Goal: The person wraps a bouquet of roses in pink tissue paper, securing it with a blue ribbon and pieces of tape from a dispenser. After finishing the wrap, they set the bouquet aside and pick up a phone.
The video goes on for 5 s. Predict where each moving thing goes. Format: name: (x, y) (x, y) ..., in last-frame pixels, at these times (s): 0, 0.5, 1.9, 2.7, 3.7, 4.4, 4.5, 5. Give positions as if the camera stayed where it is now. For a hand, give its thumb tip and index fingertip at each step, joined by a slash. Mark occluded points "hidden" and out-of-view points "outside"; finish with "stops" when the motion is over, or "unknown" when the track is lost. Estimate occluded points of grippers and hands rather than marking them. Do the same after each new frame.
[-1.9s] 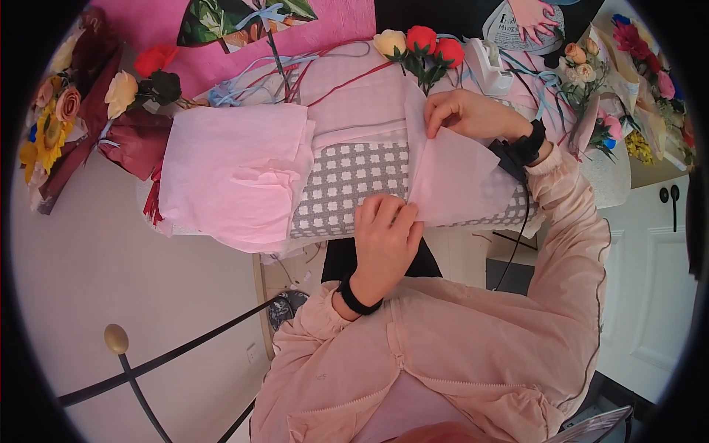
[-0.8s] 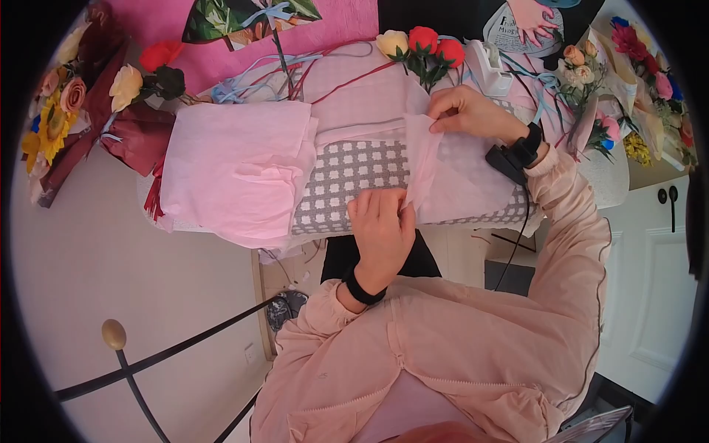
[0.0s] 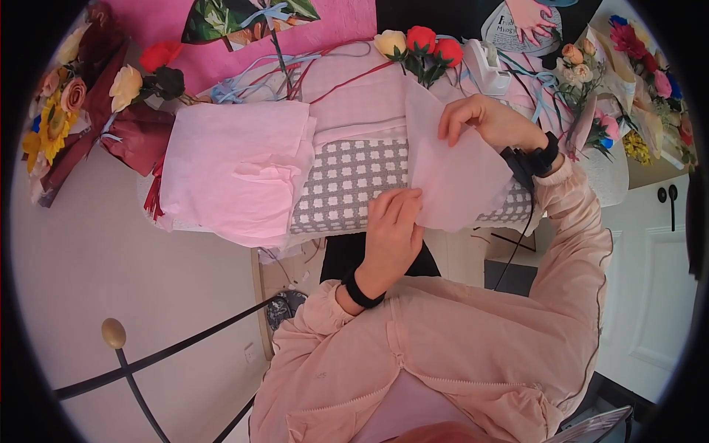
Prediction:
pink tissue paper sheet: (452, 171) (448, 168) (445, 163) stops
left hand: (411, 221)/(419, 203) (413, 219)/(422, 202) (410, 212)/(410, 208) (405, 205)/(399, 198) (407, 202)/(398, 200) (400, 207)/(402, 199) stops
right hand: (473, 145)/(456, 145) (460, 148)/(452, 147) (435, 130)/(426, 122) (426, 124)/(422, 117) (440, 116)/(422, 100) (430, 132)/(426, 130) (432, 131)/(426, 129) (440, 134)/(423, 138)

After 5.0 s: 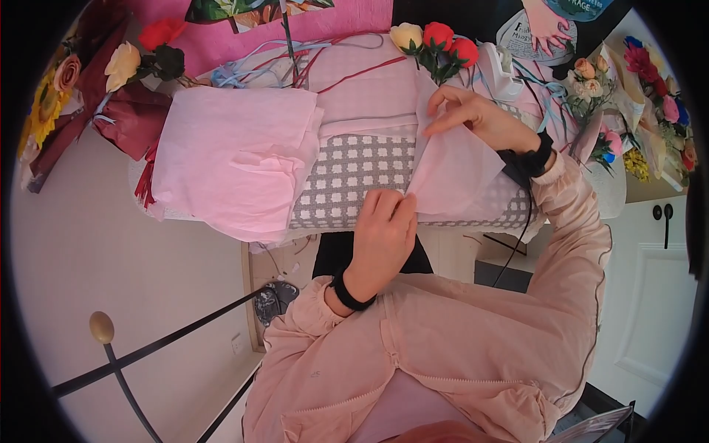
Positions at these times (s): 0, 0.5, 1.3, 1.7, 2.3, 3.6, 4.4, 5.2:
left hand: (408, 212)/(415, 198) (418, 213)/(428, 195) (415, 200)/(408, 205) (407, 194)/(406, 190) (407, 196)/(408, 190) (407, 194)/(412, 187) (422, 201)/(420, 193) (417, 201)/(422, 187)
right hand: (452, 137)/(435, 139) (456, 142)/(442, 144) (446, 138)/(445, 142) (439, 134)/(435, 129) (452, 138)/(438, 122) (448, 139)/(440, 136) (466, 152)/(453, 152) (438, 130)/(456, 126)

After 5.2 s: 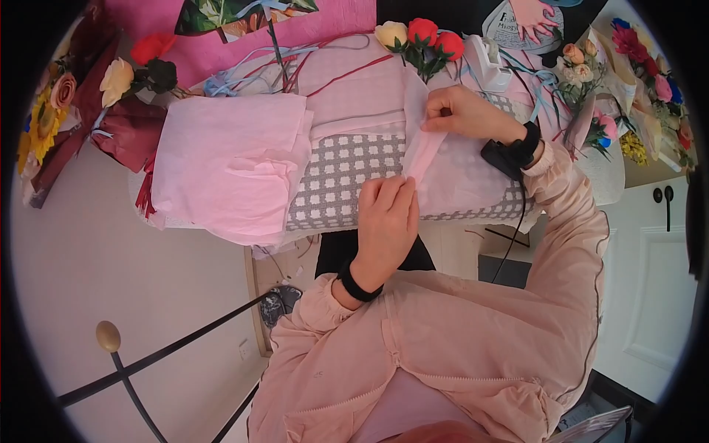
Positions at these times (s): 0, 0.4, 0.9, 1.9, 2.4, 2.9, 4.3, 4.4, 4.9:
pink tissue paper sheet: (442, 159) (447, 148) (460, 146) (463, 158) (464, 158) (466, 157) (469, 167) (469, 169) (469, 193)
bunch of red and yellow roses: (420, 50) (420, 50) (420, 50) (420, 50) (420, 50) (420, 50) (425, 59) (425, 61) (421, 74)
left hand: (410, 196)/(413, 182) (410, 198)/(414, 181) (414, 204)/(418, 190) (412, 203)/(417, 193) (418, 200)/(421, 192) (427, 215)/(426, 194) (422, 233)/(427, 208) (422, 239)/(429, 213) (423, 235)/(419, 214)
right hand: (427, 125)/(445, 119) (503, 163)/(502, 163) (424, 200)/(421, 181) (450, 214)/(451, 197) (468, 220)/(485, 189) (455, 214)/(472, 178) (431, 228)/(427, 205) (430, 228)/(427, 208) (430, 249)/(432, 230)

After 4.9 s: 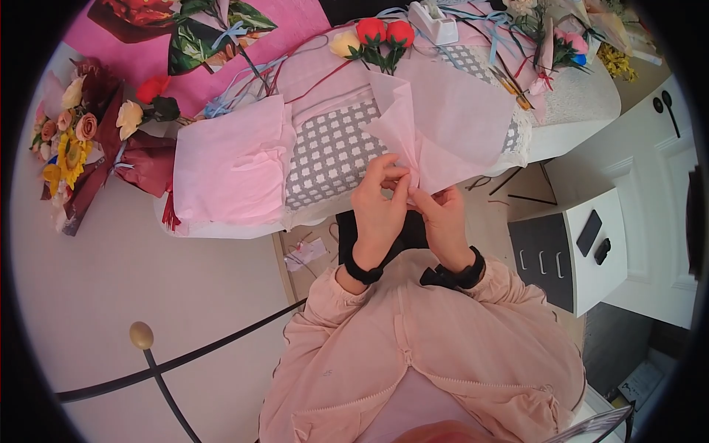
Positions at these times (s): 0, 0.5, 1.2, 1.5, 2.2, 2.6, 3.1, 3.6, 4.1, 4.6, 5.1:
pink tissue paper sheet: (434, 126) (436, 134) (414, 136) (415, 135) (409, 138) (412, 142) (407, 144) (407, 150) (402, 148) (388, 148) (388, 148)
bunch of red and yellow roses: (376, 50) (372, 55) (361, 62) (356, 64) (349, 68) stops
left hand: (405, 177)/(393, 158) (408, 183)/(417, 180) (401, 198)/(411, 186) (400, 196)/(407, 184) (397, 197)/(411, 190) (406, 202)/(414, 192) (402, 206)/(409, 191) (389, 211)/(398, 202) (381, 215)/(392, 204) stops
right hand: (415, 188)/(414, 172) (415, 205)/(414, 190) (420, 187)/(409, 180) (411, 186)/(403, 174) (405, 186)/(401, 174) (421, 163)/(422, 160) (434, 135)/(424, 132) (444, 116)/(423, 110) (442, 139)/(401, 113) (431, 124)/(410, 125) (433, 128)/(399, 103)

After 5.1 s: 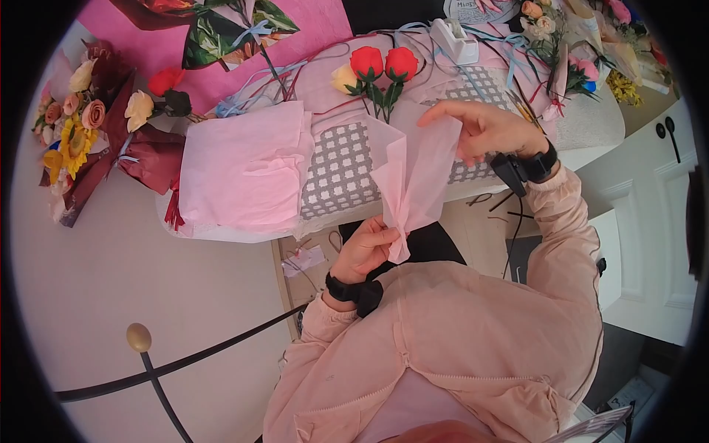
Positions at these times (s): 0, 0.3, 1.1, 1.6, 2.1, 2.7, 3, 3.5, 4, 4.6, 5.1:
bunch of red and yellow roses: (377, 83) (377, 84) (366, 83) (356, 85) (355, 88) (370, 87) (375, 87) (383, 88) (383, 86) (391, 86) (380, 81)
right hand: (458, 151)/(427, 123) (454, 159)/(411, 131) (476, 202)/(469, 197) (428, 220)/(421, 207) (422, 215)/(415, 205) (410, 206)/(402, 204) (409, 206)/(400, 204) (427, 147)/(425, 150) (446, 155)/(436, 120) (423, 141)/(419, 145) (451, 157)/(435, 148)

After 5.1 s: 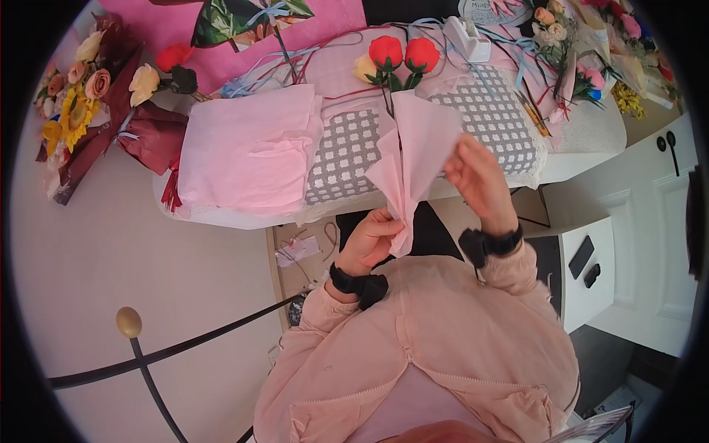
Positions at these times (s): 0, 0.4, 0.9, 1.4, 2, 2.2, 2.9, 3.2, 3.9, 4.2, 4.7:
pink tissue paper sheet: (410, 158) (432, 171) (423, 169) (402, 151) (403, 179) (391, 156) (401, 153) (401, 152) (409, 177) (403, 149) (392, 131)
bunch of red and yellow roses: (395, 70) (442, 69) (464, 70) (461, 61) (442, 26) (422, 10) (399, 37) (397, 30) (417, 17) (383, 24) (373, 14)
left hand: (400, 222)/(407, 215) (406, 239)/(422, 232) (398, 225)/(406, 215) (401, 216)/(401, 214) (397, 223)/(399, 194) (389, 202)/(395, 185) (397, 201)/(401, 190) (402, 196)/(405, 187) (404, 198)/(404, 195) (399, 198)/(398, 184) (395, 192)/(392, 169)
right hand: (463, 148)/(447, 139) (422, 225)/(416, 214) (401, 201)/(402, 202) (401, 195)/(398, 197) (409, 215)/(396, 211) (403, 190)/(392, 179) (434, 111)/(417, 114) (425, 99)/(415, 100) (405, 140)/(412, 125) (407, 67)/(403, 53) (450, 102)/(430, 72)

